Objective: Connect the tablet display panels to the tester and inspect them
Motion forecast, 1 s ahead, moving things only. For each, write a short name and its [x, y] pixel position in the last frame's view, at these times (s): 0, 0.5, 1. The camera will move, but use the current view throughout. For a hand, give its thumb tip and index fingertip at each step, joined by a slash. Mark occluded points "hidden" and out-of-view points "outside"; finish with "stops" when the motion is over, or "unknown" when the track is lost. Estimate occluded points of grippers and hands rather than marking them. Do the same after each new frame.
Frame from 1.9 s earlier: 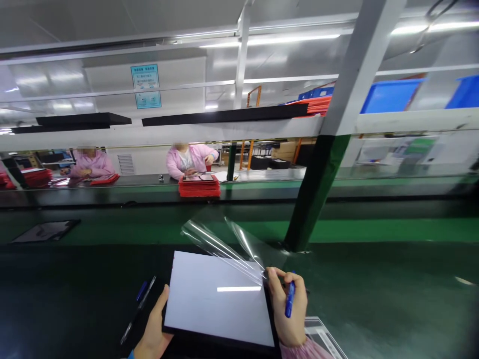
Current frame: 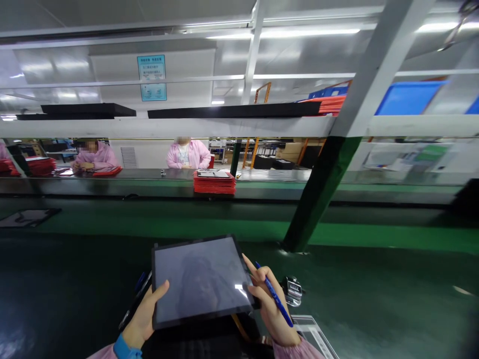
blue pen: [275, 295] [271, 296] [310, 337]
right hand: [250, 280]/[264, 284] [249, 286]/[263, 286] [293, 326]/[293, 325]

